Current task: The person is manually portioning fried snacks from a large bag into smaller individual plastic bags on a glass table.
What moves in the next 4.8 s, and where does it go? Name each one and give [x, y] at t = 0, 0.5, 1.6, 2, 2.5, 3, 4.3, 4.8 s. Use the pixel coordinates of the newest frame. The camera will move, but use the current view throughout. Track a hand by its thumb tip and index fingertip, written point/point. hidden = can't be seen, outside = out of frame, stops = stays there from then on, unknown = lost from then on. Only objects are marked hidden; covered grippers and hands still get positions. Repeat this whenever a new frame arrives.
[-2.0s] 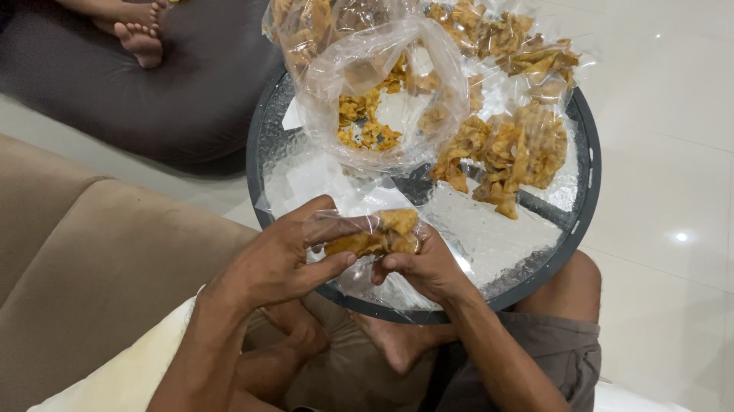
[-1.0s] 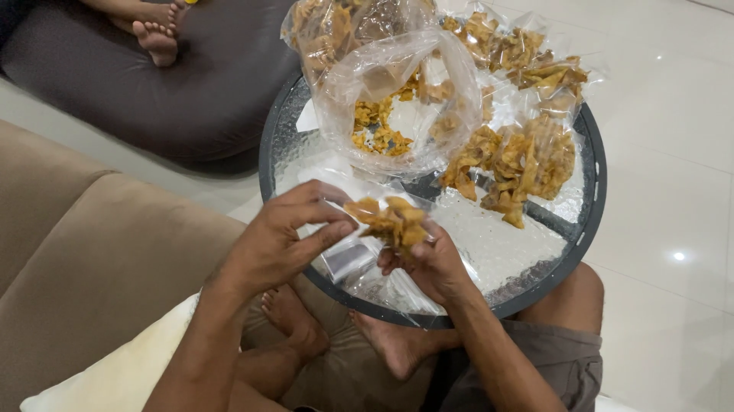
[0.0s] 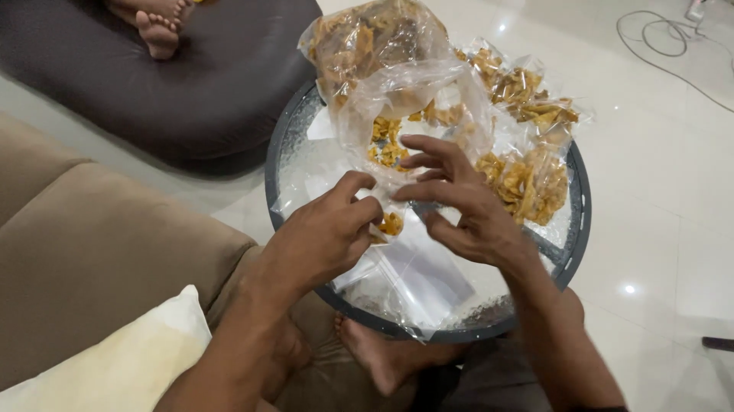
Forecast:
small clear bag of fried snacks: [387, 224] [385, 227] [378, 229] [376, 233] [373, 232] [376, 232] [384, 225] [380, 228]
golden fried snack piece: hidden hidden [415, 137] [410, 186] [387, 213] hidden hidden hidden
left hand: [369, 228]/[373, 224] [369, 228]/[365, 216] [366, 217]/[376, 213] [361, 216]/[359, 213] [360, 217]/[370, 210] [363, 217]/[367, 213] [377, 232]/[368, 171] [372, 220]/[379, 202]
right hand: [422, 210]/[394, 195] [419, 222]/[412, 211] [423, 147]/[427, 138] [434, 182]/[426, 171] [398, 202]/[395, 204] [396, 211]/[393, 211] [412, 220]/[416, 216] [406, 225]/[411, 215]

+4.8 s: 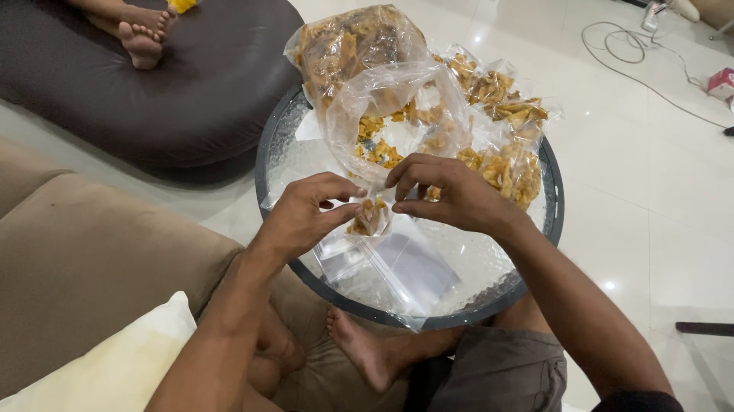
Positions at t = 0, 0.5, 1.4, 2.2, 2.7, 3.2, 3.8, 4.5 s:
small clear bag of fried snacks: [369, 215] [368, 215] [364, 216] [373, 203] [380, 202] [386, 201] stops
left hand: [361, 209]/[367, 192] [356, 203]/[362, 197] [358, 196]/[359, 191] [360, 188]/[359, 181] [370, 190]/[374, 189] [374, 202]/[367, 204] [375, 195]/[364, 200] [375, 203]/[366, 206]
right hand: [394, 211]/[398, 201] [392, 221]/[385, 167] [381, 215]/[389, 193] [404, 190]/[408, 188] [400, 196]/[399, 202] [401, 202]/[416, 212] [413, 195]/[416, 205] [403, 206]/[421, 216]

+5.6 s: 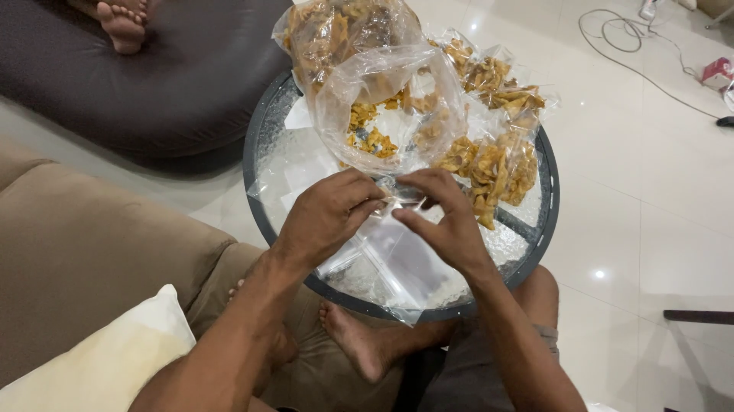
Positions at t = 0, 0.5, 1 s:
small clear bag of fried snacks: [383, 205] [378, 213] [378, 227]
right hand: [392, 212]/[398, 177] [395, 203]/[393, 195] [396, 206]/[394, 205]

